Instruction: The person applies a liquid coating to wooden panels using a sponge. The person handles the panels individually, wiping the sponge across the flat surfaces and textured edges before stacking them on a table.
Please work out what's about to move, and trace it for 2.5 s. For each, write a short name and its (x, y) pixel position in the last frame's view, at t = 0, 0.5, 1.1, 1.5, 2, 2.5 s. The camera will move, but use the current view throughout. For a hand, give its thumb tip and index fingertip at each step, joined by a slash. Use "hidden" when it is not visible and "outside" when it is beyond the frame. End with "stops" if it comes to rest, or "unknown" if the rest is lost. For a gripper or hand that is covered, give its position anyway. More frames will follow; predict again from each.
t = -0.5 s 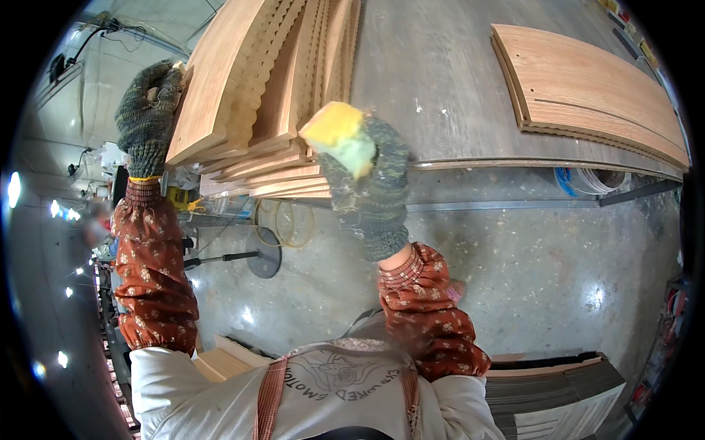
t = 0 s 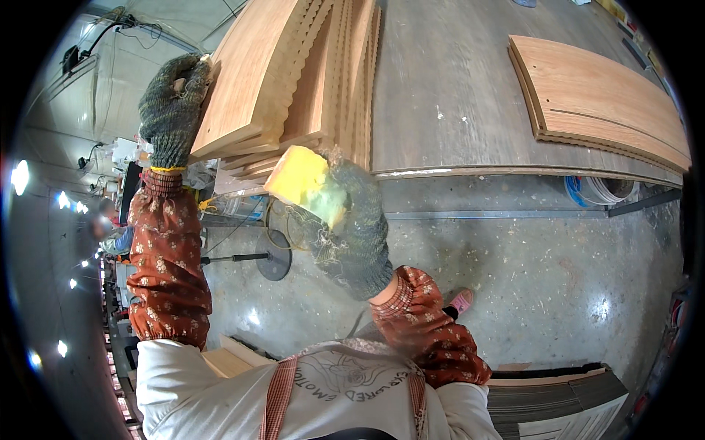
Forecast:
yellow-green sponge: (305, 184) (299, 184) (286, 184) (293, 184) (292, 172) (300, 176)
right hand: (301, 212)/(334, 163) (291, 214)/(320, 170) (278, 217)/(310, 167) (287, 209)/(314, 164) (286, 209)/(320, 155) (299, 208)/(326, 154)

